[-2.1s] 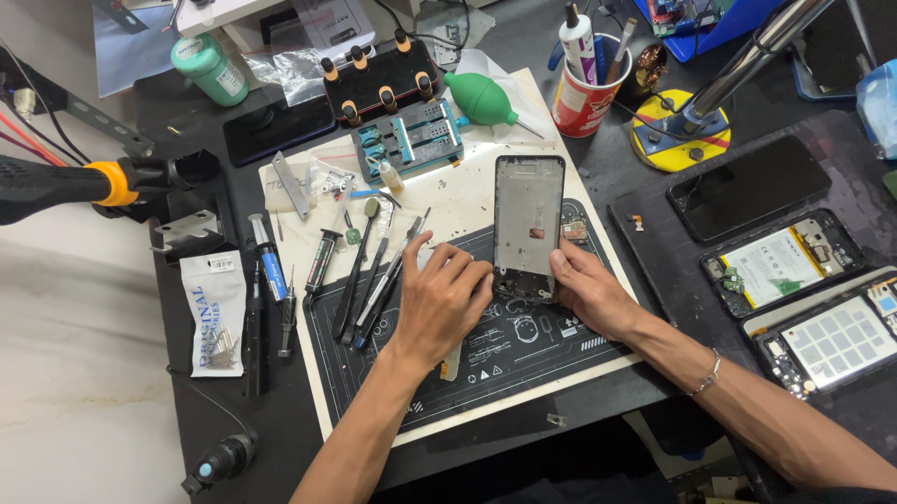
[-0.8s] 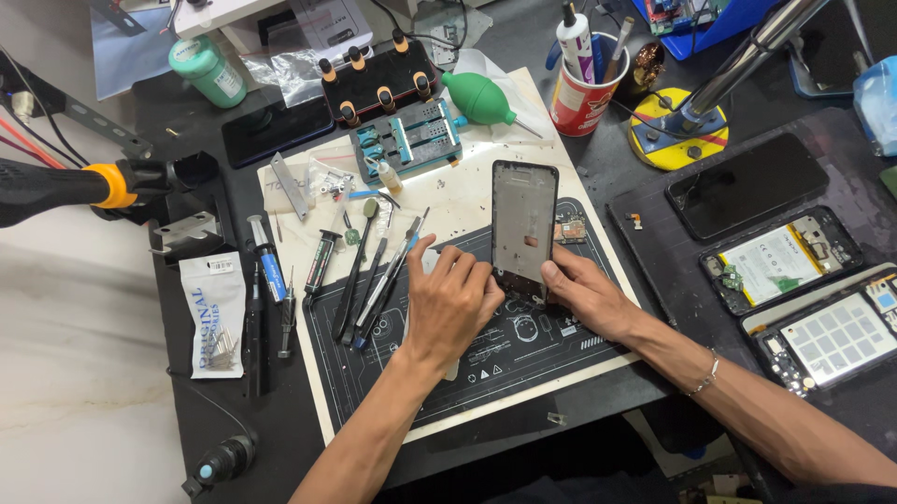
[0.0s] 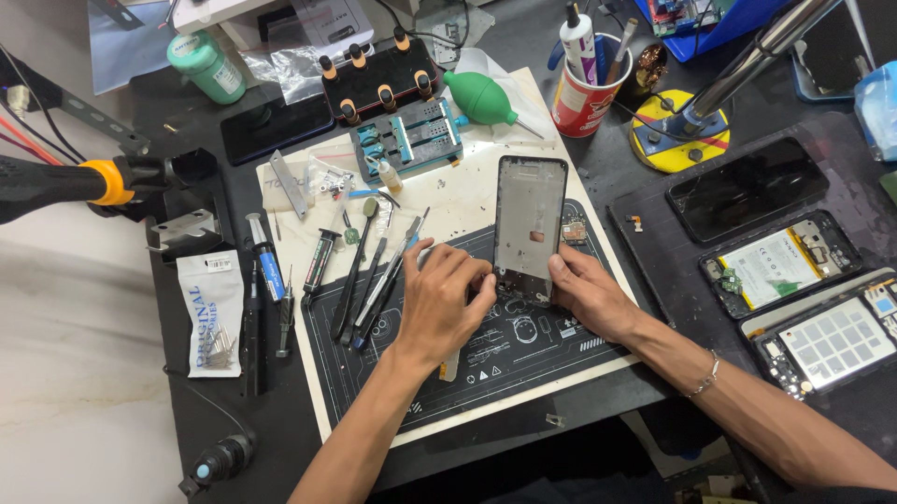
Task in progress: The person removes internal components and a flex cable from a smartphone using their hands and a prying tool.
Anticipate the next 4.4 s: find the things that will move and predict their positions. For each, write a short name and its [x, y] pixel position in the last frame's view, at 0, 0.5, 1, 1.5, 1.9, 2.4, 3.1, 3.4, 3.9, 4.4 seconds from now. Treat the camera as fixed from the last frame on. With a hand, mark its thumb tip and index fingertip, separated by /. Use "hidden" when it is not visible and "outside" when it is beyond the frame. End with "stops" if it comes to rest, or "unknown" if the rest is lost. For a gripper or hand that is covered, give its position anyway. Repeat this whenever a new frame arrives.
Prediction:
right hand: [555, 257]/[526, 240] [558, 251]/[529, 237] [554, 258]/[526, 238] [553, 253]/[518, 253] [558, 251]/[524, 239] [555, 263]/[526, 248] [544, 274]/[516, 257] [540, 271]/[513, 255] [547, 276]/[528, 240] [542, 289]/[526, 225]

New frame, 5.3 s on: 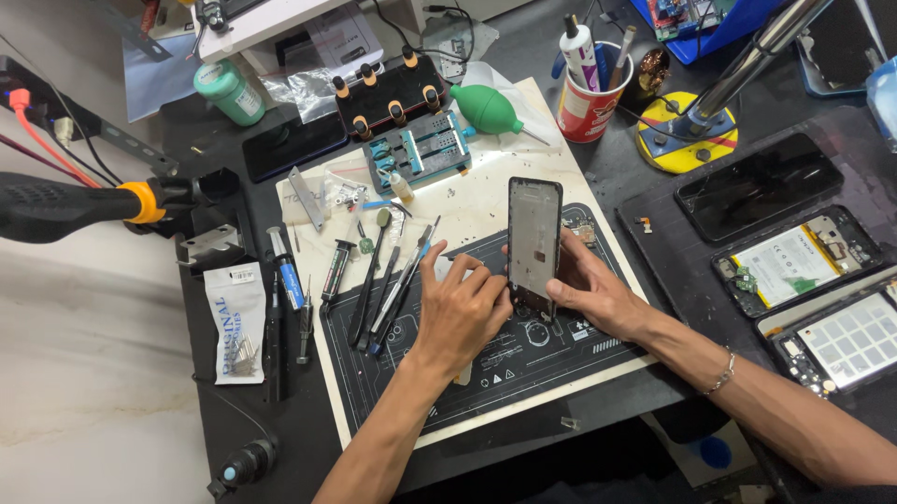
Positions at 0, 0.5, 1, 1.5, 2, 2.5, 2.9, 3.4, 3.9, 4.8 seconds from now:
smartphone frame with grey metal plate: [534, 248] [533, 249] [534, 249] [530, 242] [530, 243] [528, 246] [529, 245] [527, 245] [530, 241] [536, 227]
silver-handled prying tool: [398, 281] [398, 281] hidden hidden hidden hidden hidden [383, 270] [407, 273] [438, 297]
black tweezers: [380, 297] [380, 297] [380, 297] [380, 297] [380, 297] [380, 297] [359, 334] [352, 336] [357, 325] [357, 325]
left hand: [506, 292]/[500, 288] [500, 289]/[496, 287] [421, 262]/[411, 247] [420, 258]/[413, 249] [421, 261]/[413, 252] [411, 280]/[411, 251] [411, 272]/[407, 240] [400, 247]/[396, 252] [432, 257]/[424, 215] [484, 293]/[494, 273]
right hand: [548, 290]/[533, 224] [548, 288]/[529, 228] [553, 286]/[532, 225] [546, 278]/[524, 223] [546, 278]/[527, 220] [544, 278]/[522, 223] [544, 279]/[524, 222] [546, 277]/[528, 224] [548, 266]/[521, 221] [568, 235]/[522, 222]

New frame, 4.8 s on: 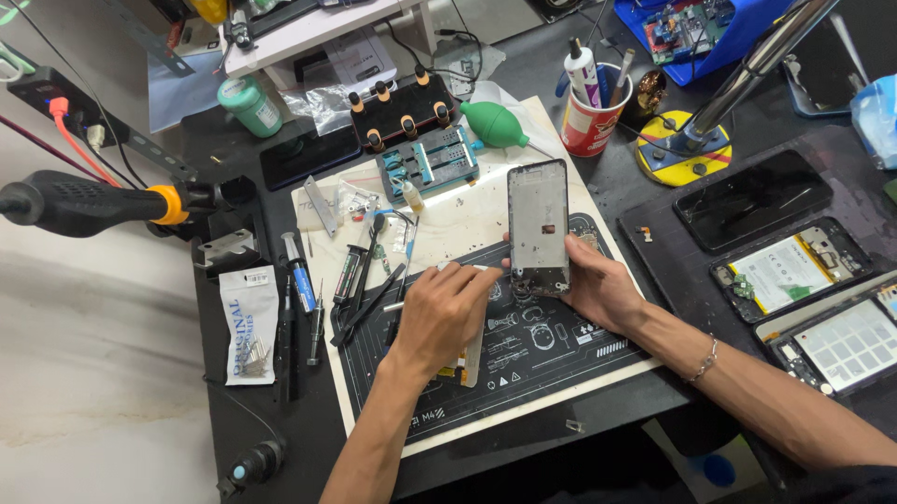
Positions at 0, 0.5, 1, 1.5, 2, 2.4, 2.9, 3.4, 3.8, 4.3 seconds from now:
left hand: [488, 289]/[499, 269] [476, 301]/[497, 283] [477, 302]/[498, 285] [479, 297]/[494, 277] [481, 302]/[501, 286] [488, 295]/[500, 282] [477, 304]/[501, 288] [483, 291]/[496, 274] [475, 308]/[498, 290] [474, 302]/[493, 285]

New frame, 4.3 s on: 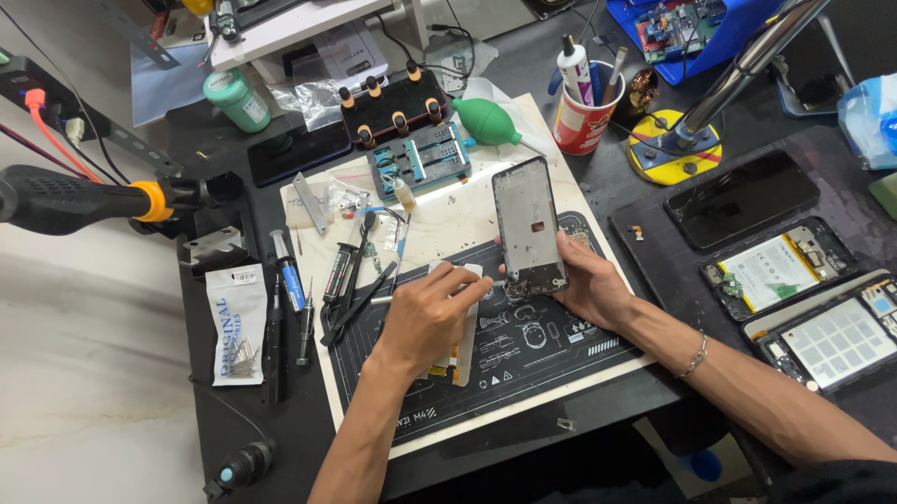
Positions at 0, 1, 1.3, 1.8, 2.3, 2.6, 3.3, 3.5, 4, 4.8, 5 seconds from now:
left hand: [464, 301]/[484, 284] [470, 302]/[490, 287] [470, 296]/[490, 280] [470, 298]/[491, 283] [467, 303]/[491, 286] [470, 294]/[485, 278] [468, 299]/[490, 283] [469, 301]/[488, 288] [468, 299]/[491, 284] [466, 276]/[464, 272] [467, 278]/[466, 275]
right hand: [560, 230]/[512, 230] [561, 228]/[512, 229] [562, 228]/[515, 227] [562, 227]/[512, 224] [561, 226]/[510, 227] [560, 228]/[510, 228] [561, 226]/[511, 228] [562, 227]/[512, 227] [561, 225]/[513, 227] [544, 263]/[535, 207] [543, 265]/[535, 207]

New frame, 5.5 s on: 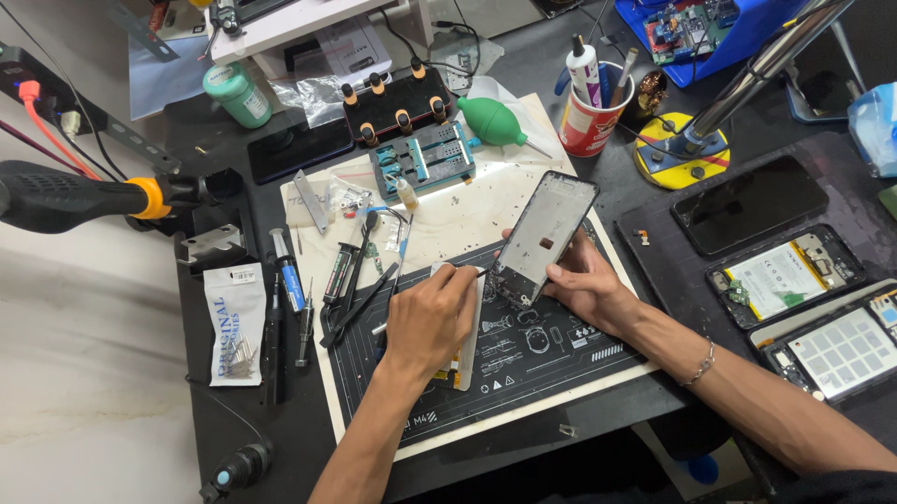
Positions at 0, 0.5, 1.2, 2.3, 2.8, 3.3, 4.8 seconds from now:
silver-handled prying tool: [432, 300] [431, 300] [432, 303] [433, 300] [433, 300] [437, 296] [451, 300]
left hand: [472, 285]/[470, 280] [471, 286]/[470, 279] [472, 286]/[470, 279] [475, 284]/[472, 279] [474, 284]/[474, 270] [475, 287]/[478, 271] [480, 303]/[504, 284]
right hand: [548, 273]/[539, 210] [548, 274]/[538, 211] [548, 270]/[540, 211] [547, 265]/[542, 210] [551, 257]/[538, 213] [564, 243]/[533, 218] [576, 232]/[524, 230]

